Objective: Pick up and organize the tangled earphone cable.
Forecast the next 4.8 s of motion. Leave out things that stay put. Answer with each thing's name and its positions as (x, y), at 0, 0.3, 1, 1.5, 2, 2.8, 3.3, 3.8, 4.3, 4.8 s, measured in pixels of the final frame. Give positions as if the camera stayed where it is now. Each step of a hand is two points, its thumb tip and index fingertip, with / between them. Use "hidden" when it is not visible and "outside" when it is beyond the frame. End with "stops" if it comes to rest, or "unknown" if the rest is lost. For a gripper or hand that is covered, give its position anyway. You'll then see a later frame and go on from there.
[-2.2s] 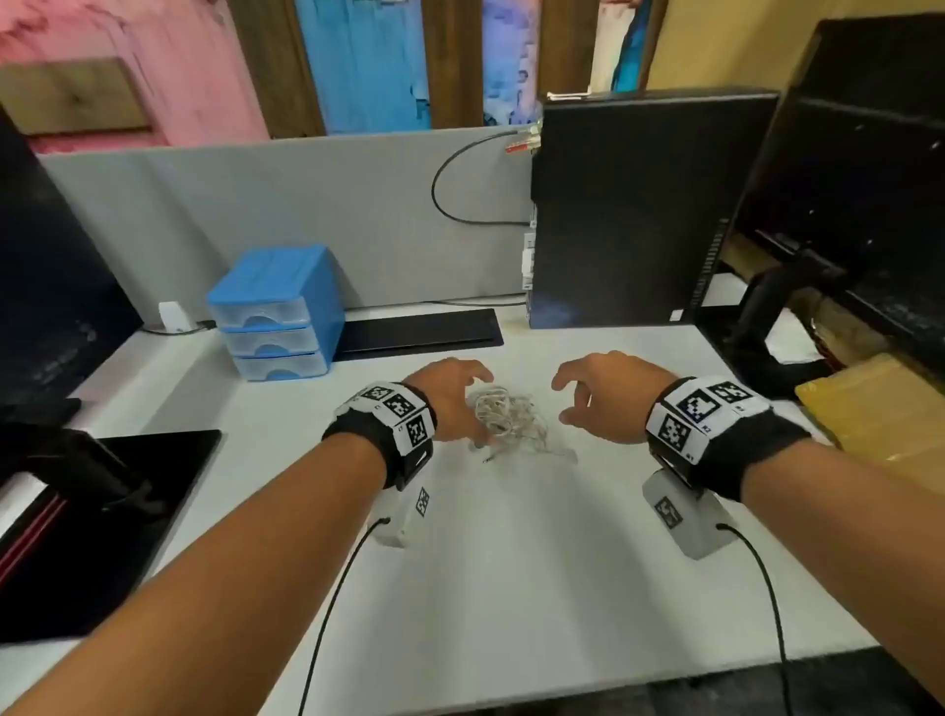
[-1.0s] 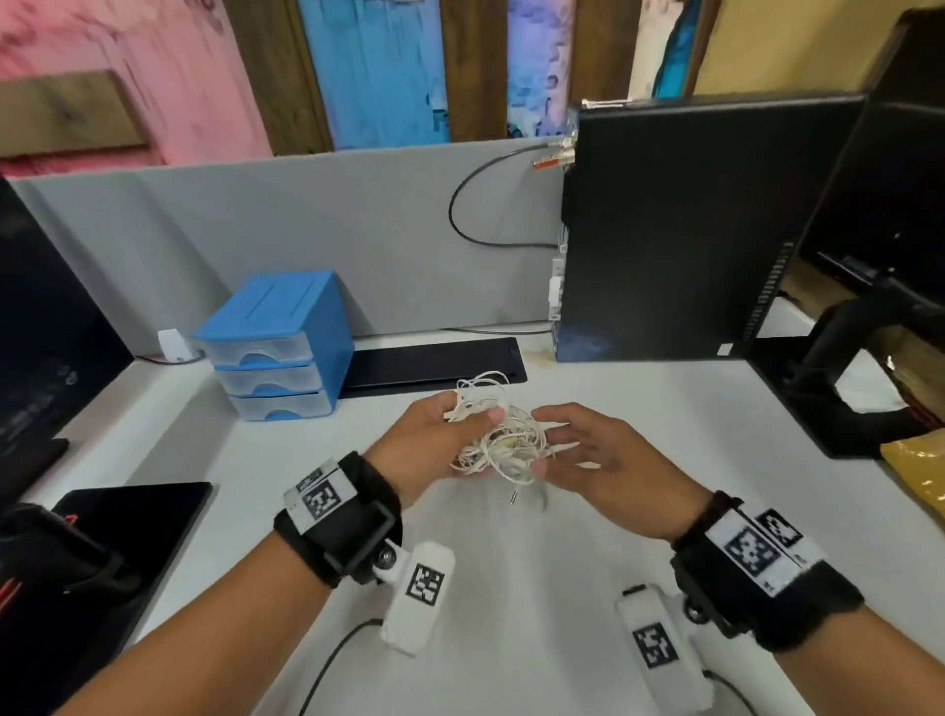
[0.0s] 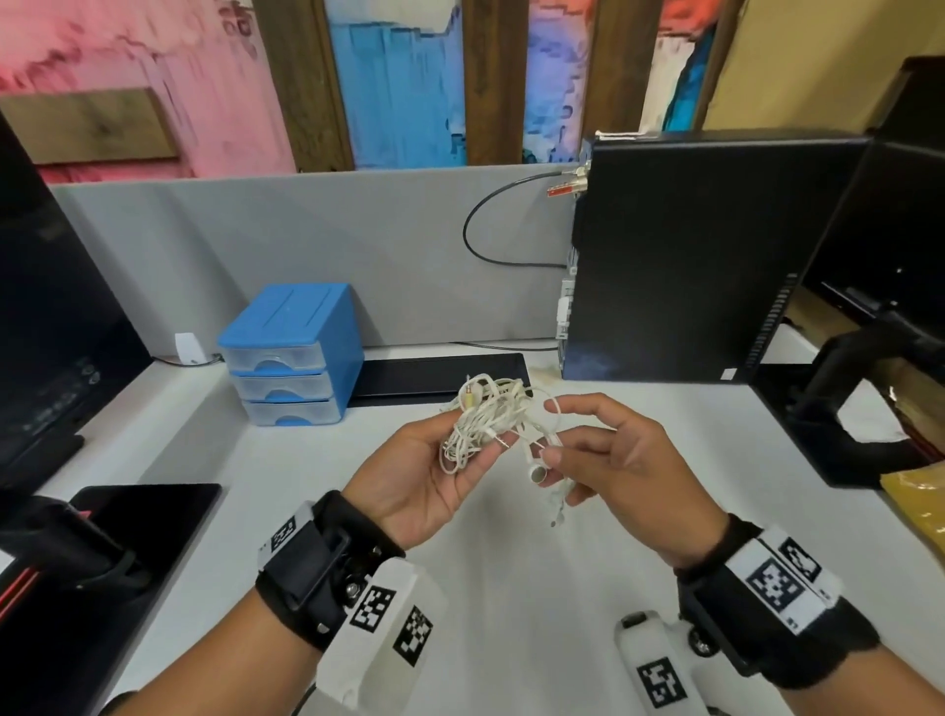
tangled white earphone cables: (495, 416) (511, 411) (516, 403) (521, 422) (511, 414) (516, 425) (499, 418) (484, 401) (496, 405) (506, 405)
left hand: (473, 407)/(506, 404) (486, 403)/(512, 388) (504, 423)/(513, 378) (530, 459)/(535, 416) (509, 437)/(509, 405) (513, 433)/(510, 410) (493, 431)/(490, 397) (474, 426)/(482, 386) (483, 422)/(487, 387) (492, 424)/(493, 394)
right hand: (543, 449)/(545, 409) (567, 429)/(570, 422) (545, 451)/(530, 451) (539, 459)/(541, 471) (566, 437)/(539, 443) (557, 442)/(553, 426) (579, 419)/(569, 411) (589, 410)/(578, 409) (594, 420)/(582, 401) (560, 443)/(558, 438)

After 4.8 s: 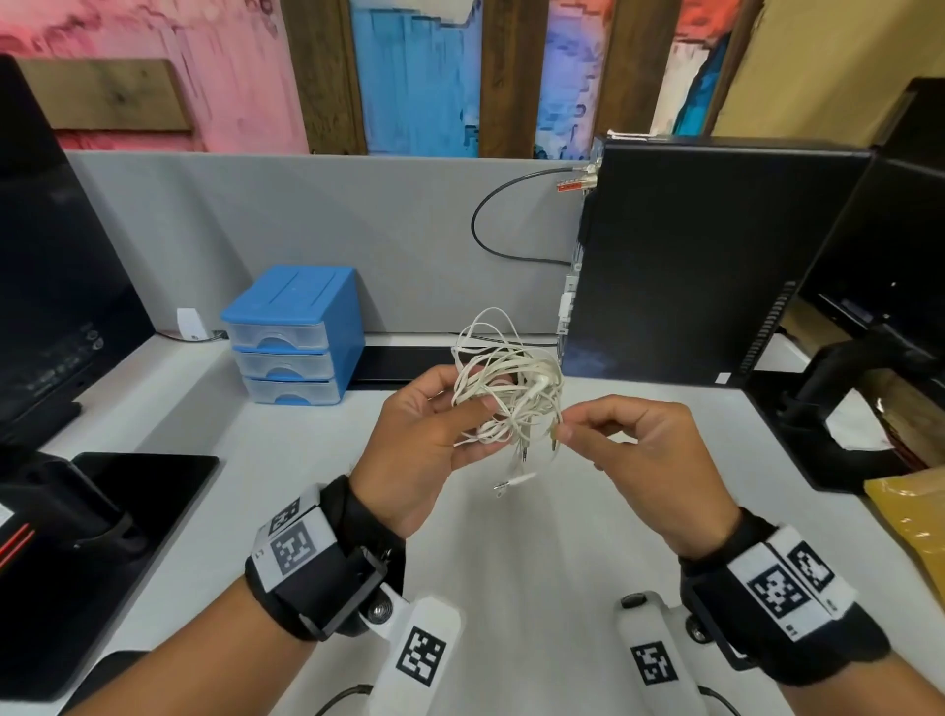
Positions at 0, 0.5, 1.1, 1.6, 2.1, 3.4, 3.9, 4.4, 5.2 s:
tangled white earphone cables: (508, 388) (516, 408) (513, 422) (519, 440) (514, 440) (474, 371) (472, 389) (488, 392) (500, 425)
left hand: (495, 405)/(497, 377) (502, 387)/(505, 403) (510, 396)/(509, 403) (508, 408)/(512, 412) (545, 448)/(515, 411) (465, 377)/(468, 355) (464, 364)/(473, 366) (471, 382)/(482, 364) (482, 388)/(489, 386)
right hand: (559, 427)/(557, 422) (570, 408)/(561, 398) (577, 411)/(552, 407) (554, 423)/(531, 403) (539, 439)/(528, 436) (537, 463)/(533, 444) (532, 454)/(518, 477) (541, 432)/(520, 441) (556, 419)/(557, 411)

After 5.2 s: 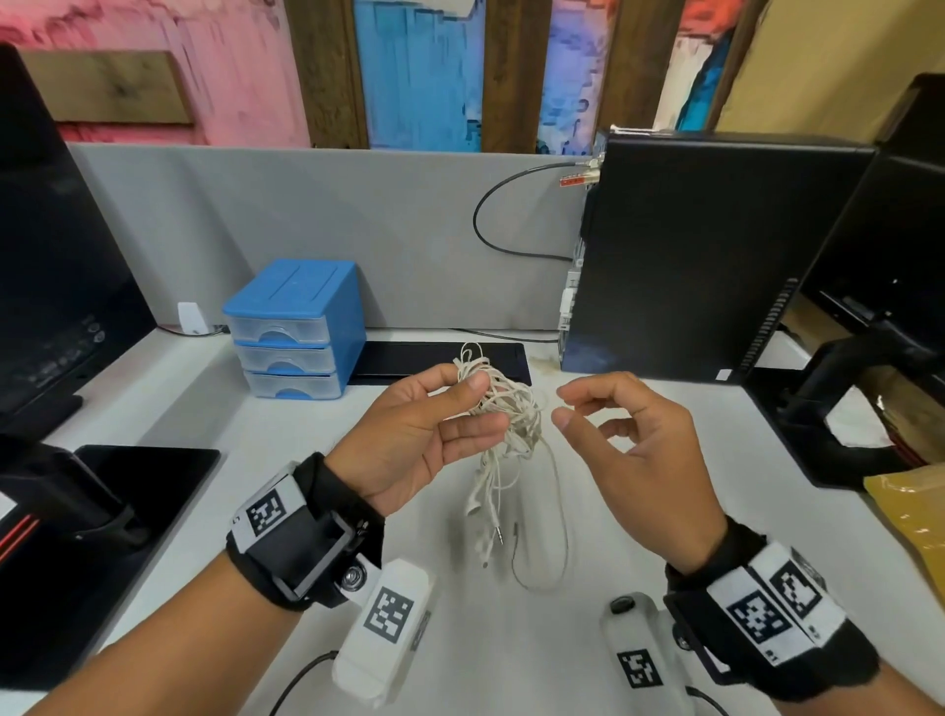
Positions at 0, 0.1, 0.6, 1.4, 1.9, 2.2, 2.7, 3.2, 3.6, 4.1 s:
tangled white earphone cables: (502, 418) (503, 420) (517, 442) (490, 426) (479, 422) (467, 414) (475, 469) (467, 414) (466, 406) (489, 439)
left hand: (484, 381)/(491, 379) (485, 380)/(492, 378) (516, 397)/(520, 399) (483, 428)/(475, 410) (455, 411)/(464, 395) (438, 396)/(423, 394) (501, 450)/(490, 449) (457, 372)/(468, 394) (454, 363)/(469, 388) (493, 393)/(498, 405)
right hand: (558, 413)/(559, 404) (551, 419)/(546, 410) (547, 422)/(540, 414) (642, 371)/(648, 373) (588, 436)/(598, 454) (627, 391)/(627, 407) (673, 329)/(661, 325) (697, 339)/(686, 366) (586, 450)/(572, 430) (548, 420)/(541, 425)

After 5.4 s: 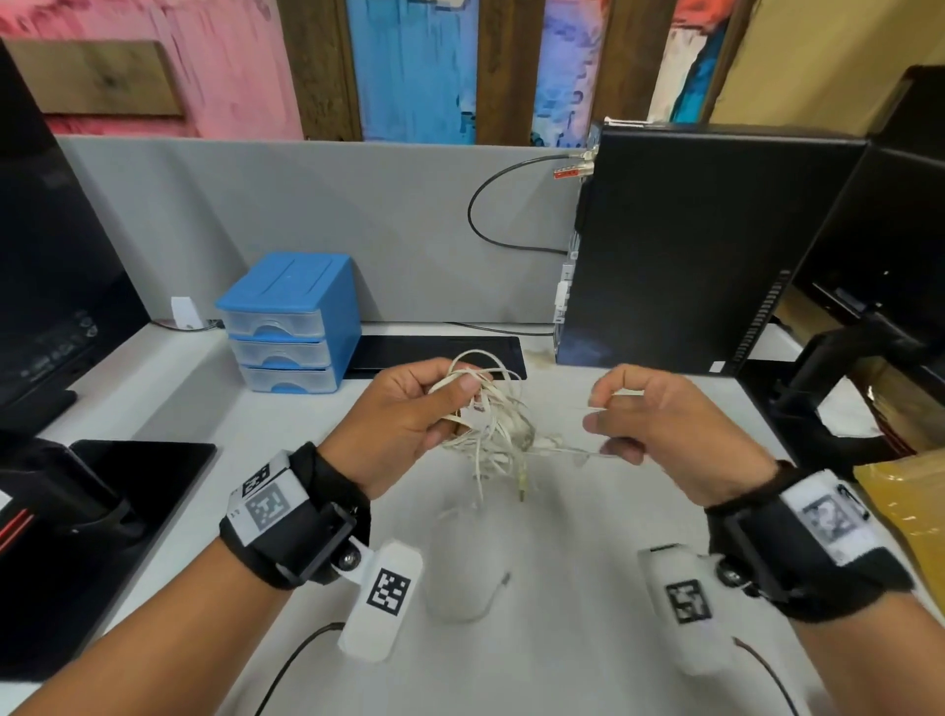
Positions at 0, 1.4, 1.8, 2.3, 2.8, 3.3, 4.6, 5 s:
tangled white earphone cables: (492, 422) (429, 381) (449, 397) (444, 429) (456, 457) (478, 460) (494, 485) (456, 470)
left hand: (474, 382)/(492, 387) (402, 327)/(429, 327) (429, 339)/(457, 338) (442, 354)/(461, 384) (479, 365)/(464, 408) (491, 379)/(502, 404) (532, 411)/(533, 427) (485, 385)/(487, 402)
right hand: (585, 407)/(605, 410) (536, 469)/(570, 503) (507, 450)/(488, 448) (491, 473)/(494, 444) (506, 462)/(496, 461) (521, 437)/(518, 442) (670, 304)/(597, 329) (737, 273)/(660, 298)

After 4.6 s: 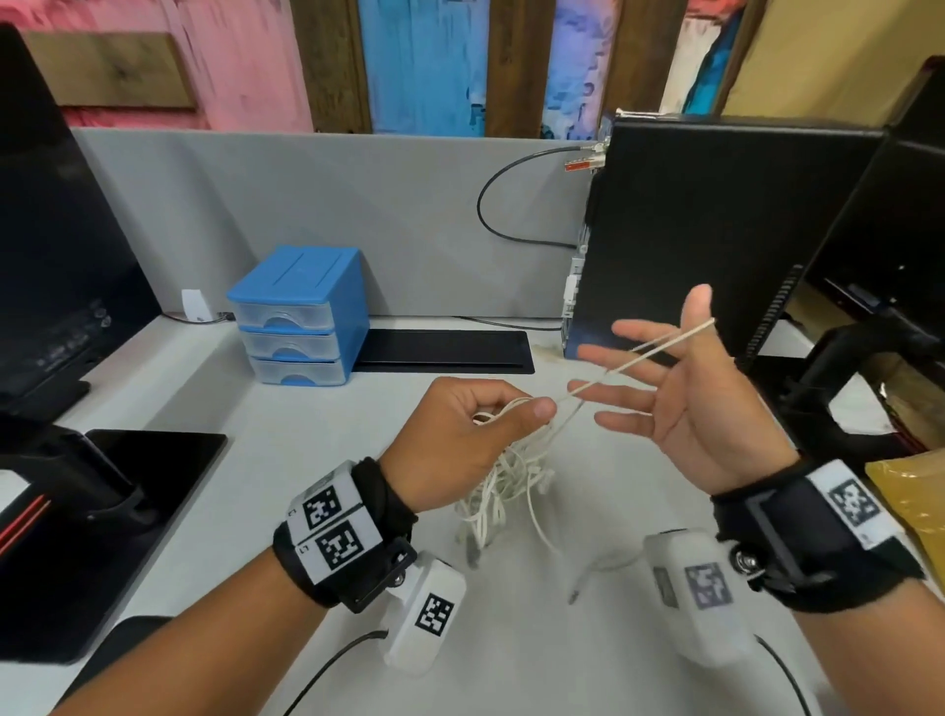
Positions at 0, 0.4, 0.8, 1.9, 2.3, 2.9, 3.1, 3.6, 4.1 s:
tangled white earphone cables: (505, 475) (466, 461) (375, 424) (454, 449) (487, 447) (497, 459) (501, 472) (497, 431) (509, 449)
left hand: (544, 402)/(544, 418) (496, 377)/(498, 394) (400, 344)/(403, 364) (465, 381)/(462, 374) (472, 400)/(518, 392) (498, 409)/(518, 392) (511, 417)/(528, 405) (488, 389)/(509, 351) (516, 390)/(533, 360)
right hand: (685, 295)/(608, 321) (754, 263)/(673, 290) (811, 248)/(775, 246) (548, 415)/(538, 421) (557, 407)/(539, 405) (564, 402)/(536, 401) (560, 408)/(531, 405) (545, 402)/(536, 380) (525, 416)/(530, 422)

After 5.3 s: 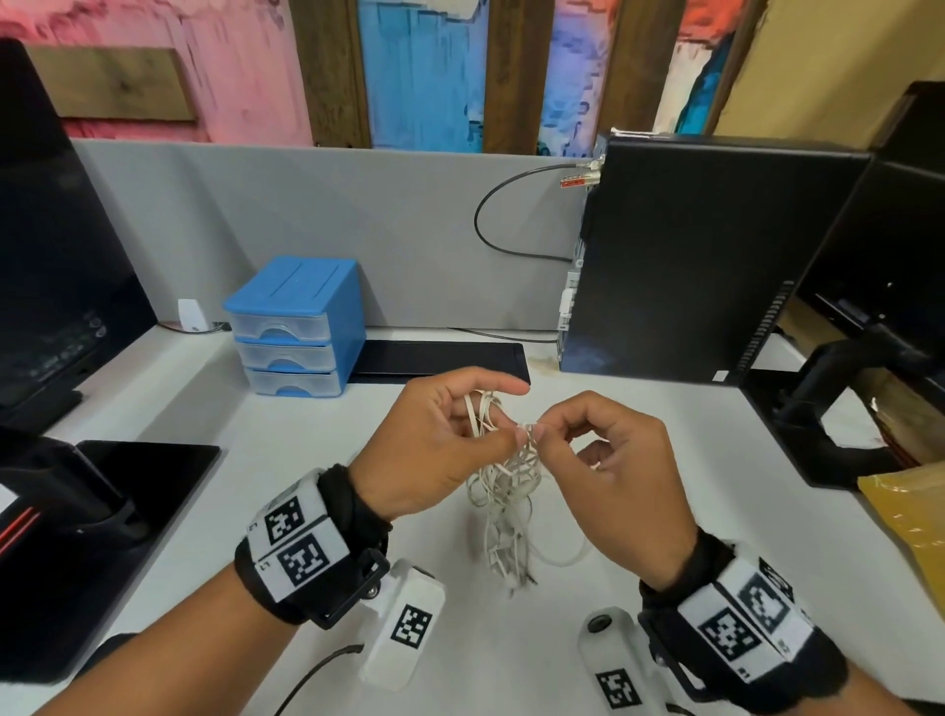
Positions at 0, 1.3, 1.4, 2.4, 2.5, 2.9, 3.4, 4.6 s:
tangled white earphone cables: (505, 478) (505, 498) (502, 501) (491, 515) (491, 522) (496, 517) (495, 494) (462, 497)
left hand: (525, 436)/(530, 390) (539, 449)/(523, 441) (538, 448)/(519, 441) (519, 424)/(502, 443) (523, 424)/(505, 444) (521, 454)/(533, 403) (464, 420)/(466, 431) (465, 399)/(466, 399)
right hand: (539, 433)/(537, 443) (539, 423)/(529, 439) (535, 430)/(520, 444) (511, 449)/(522, 481) (499, 476)/(517, 490) (545, 443)/(539, 453) (749, 358)/(728, 376) (628, 374)/(631, 360)

